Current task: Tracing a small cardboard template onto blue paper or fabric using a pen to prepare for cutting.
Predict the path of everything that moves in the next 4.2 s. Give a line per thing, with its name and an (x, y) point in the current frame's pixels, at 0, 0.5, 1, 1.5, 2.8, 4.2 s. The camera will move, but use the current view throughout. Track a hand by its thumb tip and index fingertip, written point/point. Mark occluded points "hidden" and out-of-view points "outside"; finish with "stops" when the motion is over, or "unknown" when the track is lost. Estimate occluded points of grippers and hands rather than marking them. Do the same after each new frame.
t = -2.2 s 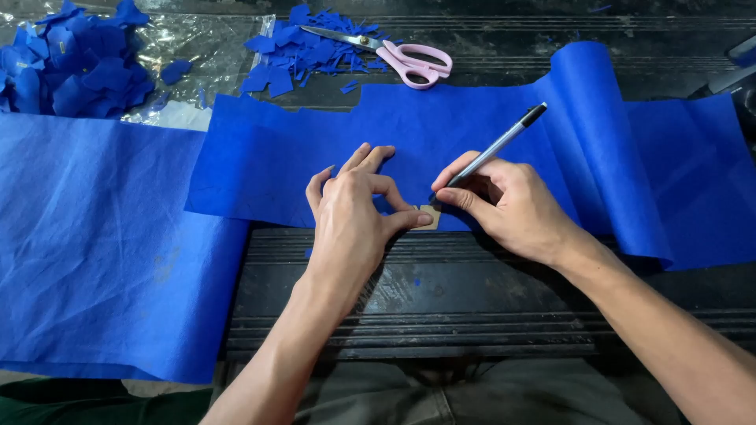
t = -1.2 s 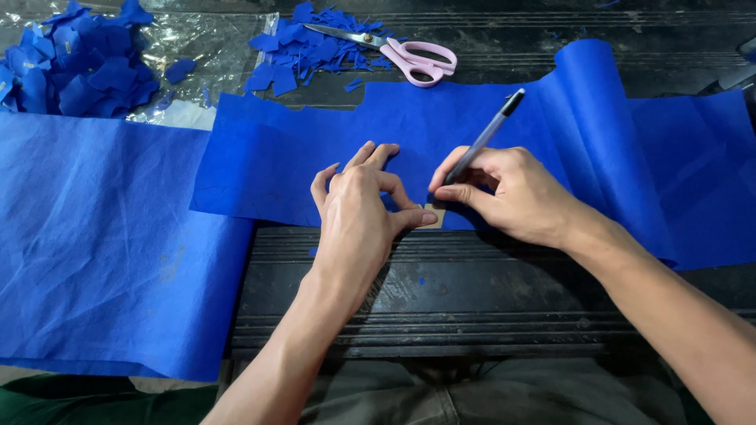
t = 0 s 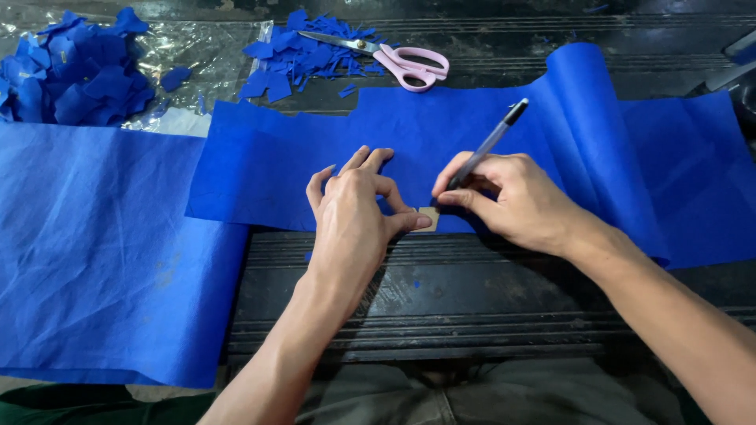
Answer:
black and silver pen: (482, 152) (534, 197) (488, 211) (486, 208) (451, 146) (443, 154)
left hand: (426, 227)/(409, 220) (432, 221)/(410, 223) (428, 215)/(409, 226) (432, 234)/(417, 241) (420, 228)/(413, 226) (412, 230)/(411, 235)
right hand: (437, 196)/(431, 189) (474, 177)/(451, 178) (430, 215)/(432, 206) (435, 214)/(434, 207) (410, 199)/(405, 181) (408, 214)/(400, 202)

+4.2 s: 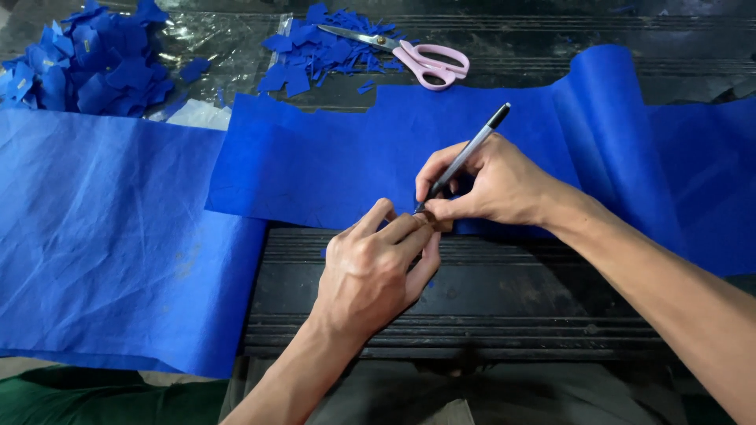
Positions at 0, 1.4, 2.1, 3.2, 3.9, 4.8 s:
black and silver pen: (463, 157) (464, 152) (473, 144) (447, 153) (452, 153) (495, 213)
right hand: (424, 215)/(418, 203) (431, 210)/(420, 199) (440, 199)/(432, 185) (424, 214)/(411, 197) (426, 211)/(413, 194) (438, 219)/(438, 199)

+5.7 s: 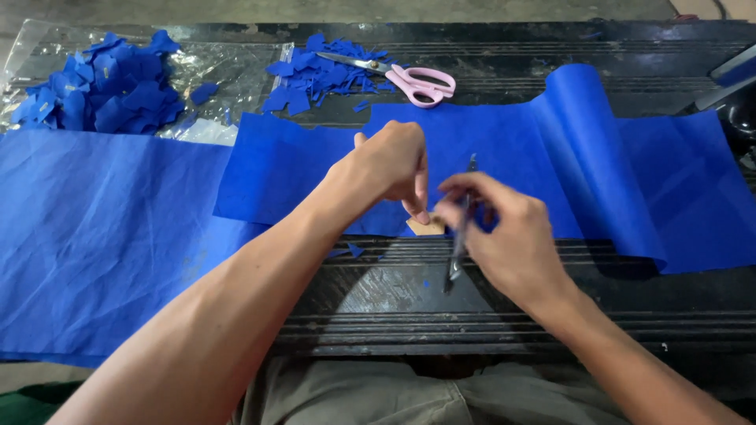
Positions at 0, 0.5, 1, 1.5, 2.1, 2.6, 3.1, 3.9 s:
black and silver pen: (462, 222) (485, 244) (462, 247) (443, 256) (444, 277) (439, 274) (438, 264) (449, 271)
left hand: (418, 221)/(422, 203) (412, 217)/(420, 198) (406, 213)/(425, 186) (417, 222)/(424, 175) (420, 217)/(422, 175) (414, 214)/(422, 169) (411, 211)/(419, 171) (420, 227)/(415, 188)
right hand: (436, 208)/(441, 191) (436, 230)/(433, 216) (423, 230)/(418, 223) (410, 241)/(406, 228) (417, 233)/(411, 237) (417, 226)/(411, 237) (410, 230)/(405, 231) (415, 239)/(416, 240)

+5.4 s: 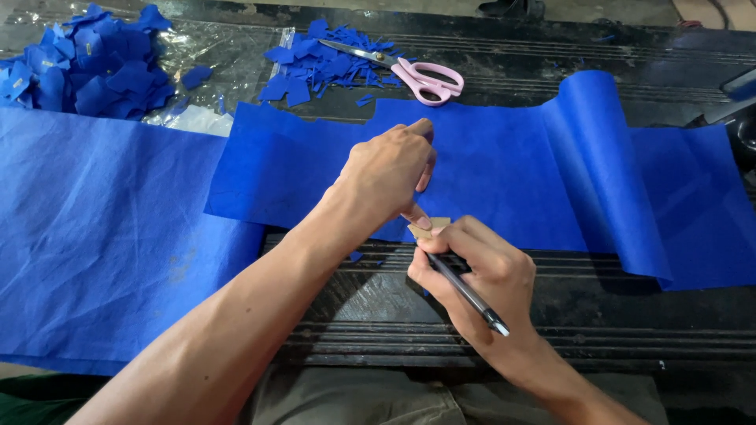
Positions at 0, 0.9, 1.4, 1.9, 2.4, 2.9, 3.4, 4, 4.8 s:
black and silver pen: (464, 289) (466, 288) (477, 294) (517, 265) (547, 212) (489, 199) (483, 205) stops
small cardboard template: (429, 228) (429, 228) (429, 228) (407, 189) stops
left hand: (419, 231)/(415, 193) (422, 234)/(414, 193) (421, 233)/(413, 193) (393, 189)/(418, 167) (412, 206)/(411, 197) (406, 202)/(410, 177) stops
right hand: (427, 247)/(428, 252) (429, 249)/(430, 254) (436, 254)/(443, 258) (458, 225)/(465, 215) (474, 222)/(479, 206) (420, 231)/(425, 214) (413, 229)/(422, 216) stops

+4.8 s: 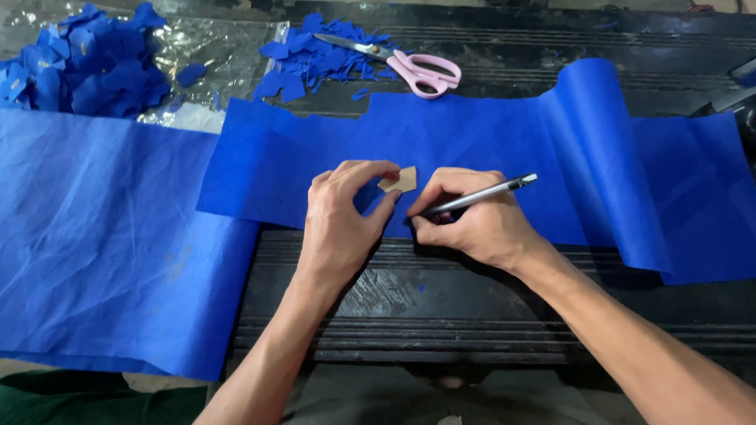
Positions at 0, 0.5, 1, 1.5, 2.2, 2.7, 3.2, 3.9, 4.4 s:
black and silver pen: (471, 198) (478, 197) (479, 198) (478, 196) (478, 228) (471, 234) (474, 235) (546, 199) (527, 214)
small cardboard template: (398, 181) (397, 180) (399, 181) (400, 181) (397, 180) (396, 179) (397, 179) (381, 171) hidden
left hand: (399, 192)/(399, 175) (398, 193)/(399, 174) (398, 192)/(401, 174) (400, 191)/(401, 170) (399, 193)/(400, 172) (398, 194)/(399, 170) (399, 193)/(398, 171) (379, 181)/(378, 158) (420, 205)/(431, 193)
right hand: (406, 224)/(413, 211) (409, 229)/(420, 218) (415, 230)/(419, 220) (418, 227)/(419, 219) (411, 215)/(421, 208) (413, 219)/(418, 218) (421, 215)/(425, 217) (536, 149)/(508, 144) (481, 213)/(487, 178)

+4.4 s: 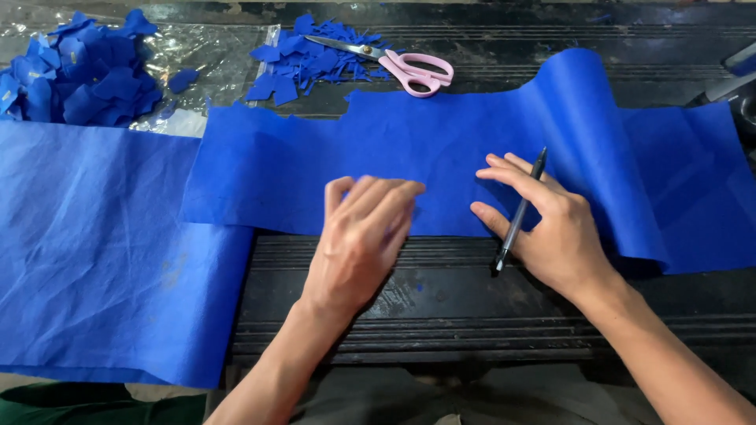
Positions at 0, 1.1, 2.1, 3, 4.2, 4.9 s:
black and silver pen: (521, 210) (496, 222) (494, 211) (478, 219) (470, 226) (479, 225)
small cardboard template: hidden (366, 198) (440, 212) (430, 222) stops
left hand: (413, 205)/(424, 191) (388, 201)/(382, 171) (275, 140)/(372, 108) (420, 227)/(415, 211) (415, 236)/(408, 217) (413, 242)/(403, 211)
right hand: (475, 210)/(479, 175) (449, 222)/(444, 191) (432, 234)/(449, 194) (429, 236)/(437, 210) (424, 241)/(434, 214) (434, 242)/(437, 215)

